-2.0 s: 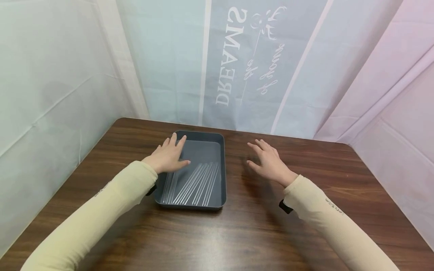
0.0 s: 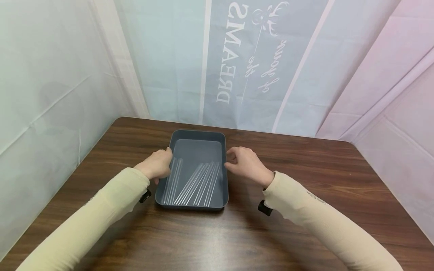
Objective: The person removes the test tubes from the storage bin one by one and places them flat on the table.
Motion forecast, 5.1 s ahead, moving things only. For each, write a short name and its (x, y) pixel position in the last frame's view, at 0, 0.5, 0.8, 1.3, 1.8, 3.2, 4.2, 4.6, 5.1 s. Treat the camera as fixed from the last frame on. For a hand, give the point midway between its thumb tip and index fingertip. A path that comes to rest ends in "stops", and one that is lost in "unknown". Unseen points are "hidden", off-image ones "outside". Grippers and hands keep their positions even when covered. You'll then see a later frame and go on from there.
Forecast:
clear glass test tube: (212, 184) (212, 184) (212, 184) (212, 184) (209, 183) (213, 184) (215, 179) (219, 174) (225, 172)
right hand: (229, 161) (222, 169) (221, 174) (218, 174) (215, 177) (214, 181) (213, 163) (216, 159) (223, 157)

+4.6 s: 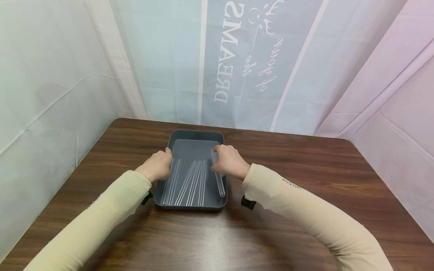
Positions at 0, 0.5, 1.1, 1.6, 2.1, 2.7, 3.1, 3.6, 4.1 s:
clear glass test tube: (218, 174) (224, 171) (231, 170) (238, 172) (243, 174) (246, 176) stops
right hand: (215, 159) (222, 156) (230, 157) (237, 158) (243, 161) (246, 164) stops

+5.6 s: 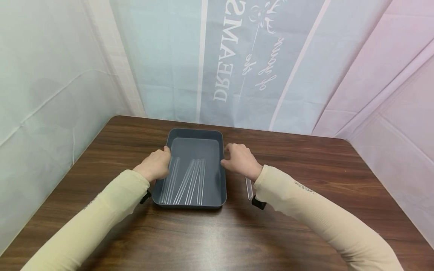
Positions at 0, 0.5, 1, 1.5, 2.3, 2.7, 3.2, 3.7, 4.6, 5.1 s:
clear glass test tube: (201, 182) (201, 182) (201, 182) (201, 182) (206, 184) (208, 184) (209, 184) (211, 179) (228, 168) (244, 169)
right hand: (227, 157) (216, 158) (206, 164) (203, 169) (206, 176) (208, 171) (210, 170) (210, 164) (227, 154) (244, 155)

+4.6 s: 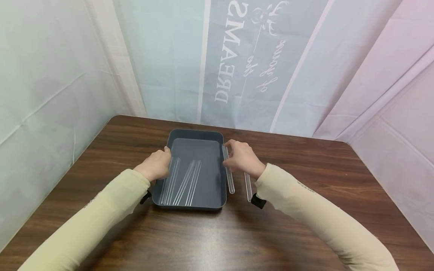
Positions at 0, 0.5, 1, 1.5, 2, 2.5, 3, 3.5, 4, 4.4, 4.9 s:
clear glass test tube: (229, 169) (244, 171) (252, 176) (257, 180) stops
right hand: (228, 155) (245, 156) (253, 161) (258, 166) (258, 166) (257, 163) (246, 157) (228, 159) (215, 162) (206, 167) (198, 171)

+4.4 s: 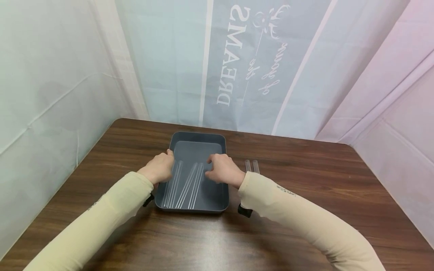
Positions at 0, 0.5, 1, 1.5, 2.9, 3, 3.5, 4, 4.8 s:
clear glass test tube: (197, 186) (197, 186) (203, 187) (204, 187) (217, 178) (219, 177) (230, 174) (242, 175) (255, 179)
right hand: (208, 169) (201, 173) (202, 182) (202, 179) (214, 164) (216, 163) (228, 161) (242, 162) (256, 167)

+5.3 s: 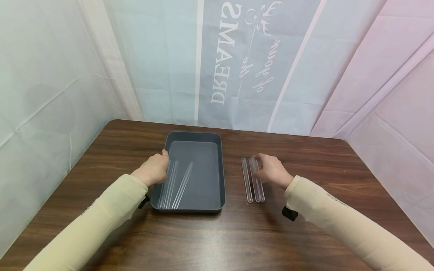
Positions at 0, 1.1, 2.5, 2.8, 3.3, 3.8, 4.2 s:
right hand: (260, 166) (262, 168) (229, 158) (220, 161) (204, 166) (189, 169) (186, 181)

